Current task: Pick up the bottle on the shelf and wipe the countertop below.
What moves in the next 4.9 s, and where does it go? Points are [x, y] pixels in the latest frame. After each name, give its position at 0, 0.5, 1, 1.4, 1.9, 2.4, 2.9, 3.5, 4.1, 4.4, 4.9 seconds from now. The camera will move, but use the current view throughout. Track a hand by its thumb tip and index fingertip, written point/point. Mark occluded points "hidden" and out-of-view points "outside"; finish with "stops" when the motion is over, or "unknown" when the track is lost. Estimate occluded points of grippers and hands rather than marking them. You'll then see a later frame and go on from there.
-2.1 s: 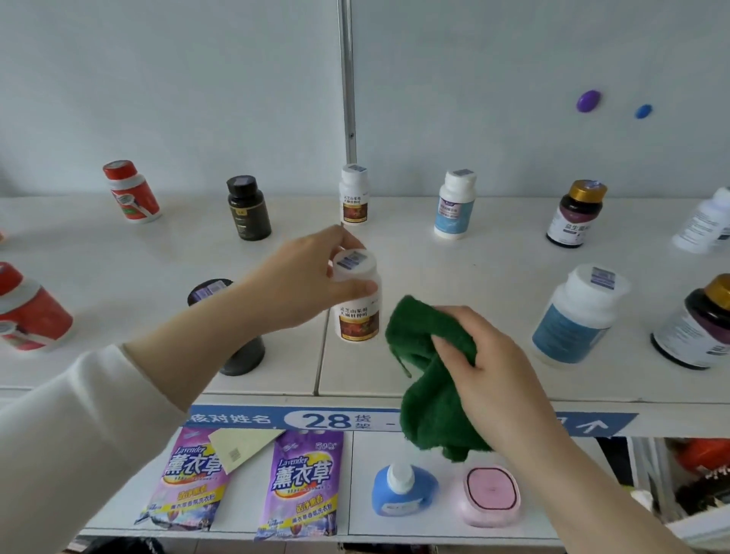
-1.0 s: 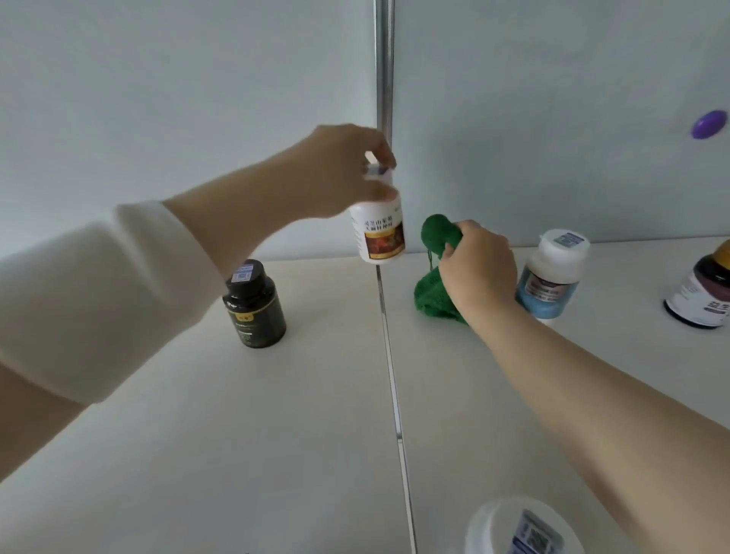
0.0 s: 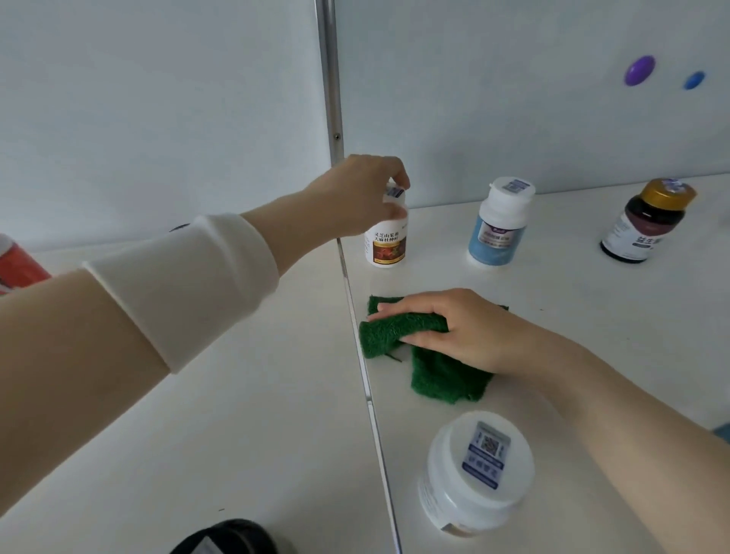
green cleaning rag: [431, 352] [466, 372] [491, 415] outside hidden outside [591, 309] [598, 322] outside [632, 348] outside
small white bottle with brown label: [387, 228] [401, 230] stops
large white bottle with brown label: [472, 475] [472, 475] [482, 504] [462, 485] [488, 495] stops
large white bottle with light blue label: outside outside outside outside outside outside [661, 335] [661, 322] outside outside outside
left hand: [406, 206]/[406, 181] [445, 200]/[427, 153] [581, 528]/[583, 456] [570, 490]/[539, 384] [598, 504]/[555, 365] outside outside outside outside outside outside
right hand: [395, 333]/[360, 309] [431, 348]/[403, 325] [441, 383]/[414, 376] outside unknown

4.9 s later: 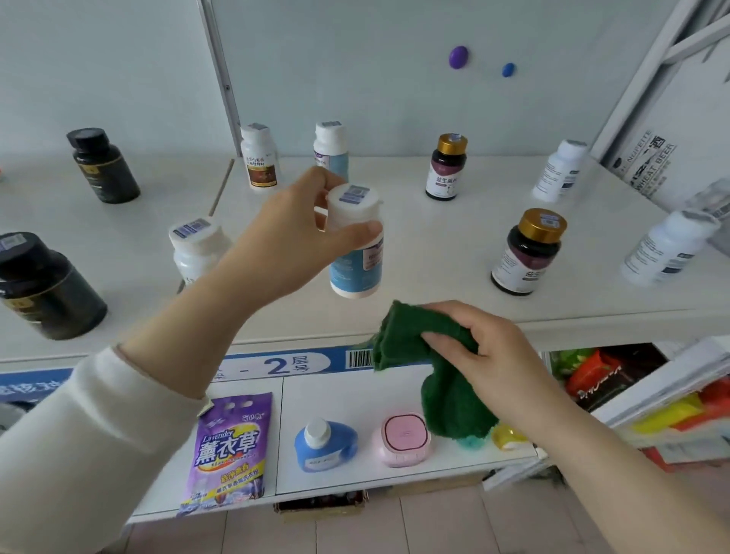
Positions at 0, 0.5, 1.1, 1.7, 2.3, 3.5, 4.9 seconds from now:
green cleaning rag: [439, 366] [593, 257] [547, 258] [527, 281] [514, 256] [430, 178] hidden
large white bottle with light blue label: [355, 242] [360, 268] stops
large dark bottle with gold cap: [528, 252] [513, 250] [494, 247] [479, 268] stops
small dark bottle with gold cap: [446, 167] [446, 167] [446, 167] [446, 167] [446, 167] [409, 113] hidden
left hand: [378, 220]/[357, 190] [408, 244]/[373, 186] [543, 227]/[522, 189] [531, 261]/[524, 218] [483, 149]/[480, 104] [422, 100]/[422, 84] unknown
right hand: [417, 333]/[403, 320] [591, 205]/[576, 195] [532, 239]/[528, 204] [479, 260]/[452, 235] [489, 242]/[468, 228] [417, 170]/[405, 155] unknown

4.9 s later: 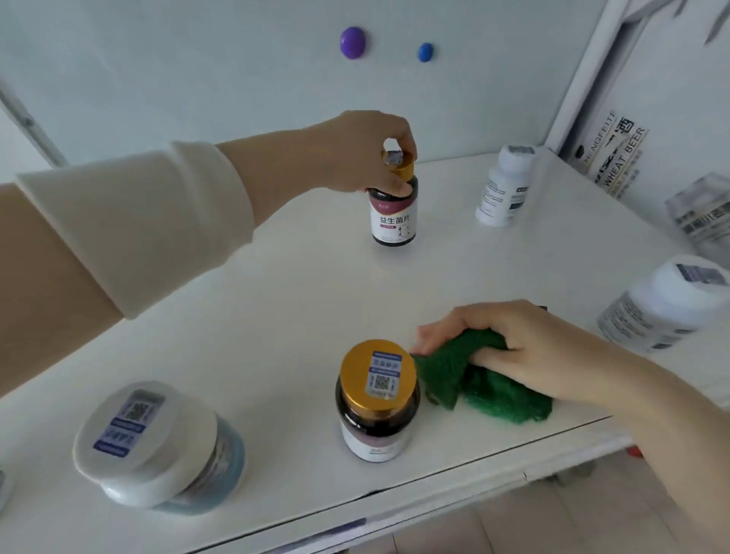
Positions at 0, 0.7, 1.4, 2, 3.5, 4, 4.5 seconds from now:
green cleaning rag: hidden [494, 387] outside outside outside [662, 291] outside
large dark bottle with gold cap: [378, 400] [378, 400] [478, 399] [488, 391] stops
white bottle with navy stripe: [664, 305] [664, 305] [664, 305] [664, 305] hidden [647, 253] [689, 246]

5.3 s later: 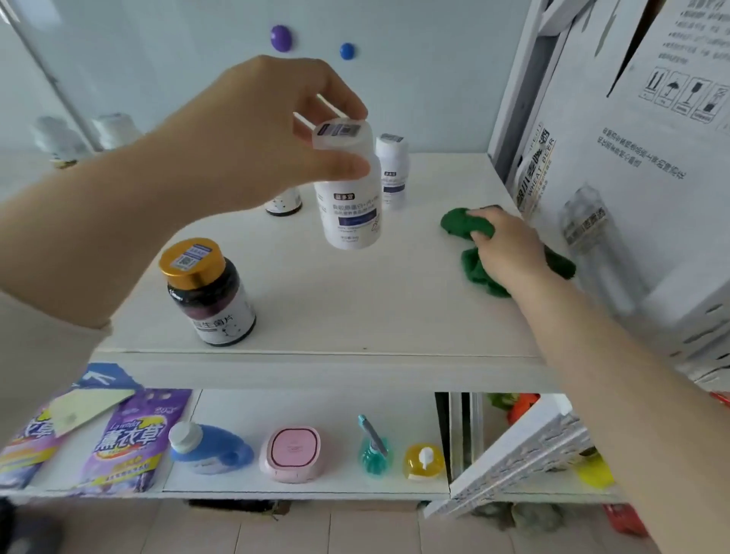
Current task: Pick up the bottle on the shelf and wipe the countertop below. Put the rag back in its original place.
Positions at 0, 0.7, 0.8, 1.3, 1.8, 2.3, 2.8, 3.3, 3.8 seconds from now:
green cleaning rag: [485, 251] [453, 489] [470, 482] [466, 493] [352, 551] outside outside outside outside
white bottle with navy stripe: [347, 185] [419, 282] [425, 289] [431, 286] [431, 286] hidden hidden hidden hidden
left hand: [370, 162]/[374, 118] [446, 268]/[445, 220] [453, 281]/[452, 233] [452, 282]/[426, 200] [320, 530]/outside outside outside outside outside
right hand: [475, 227]/[465, 209] [439, 442]/[407, 413] [464, 437]/[437, 408] [476, 450]/[460, 428] [371, 509]/[346, 488] outside outside outside outside

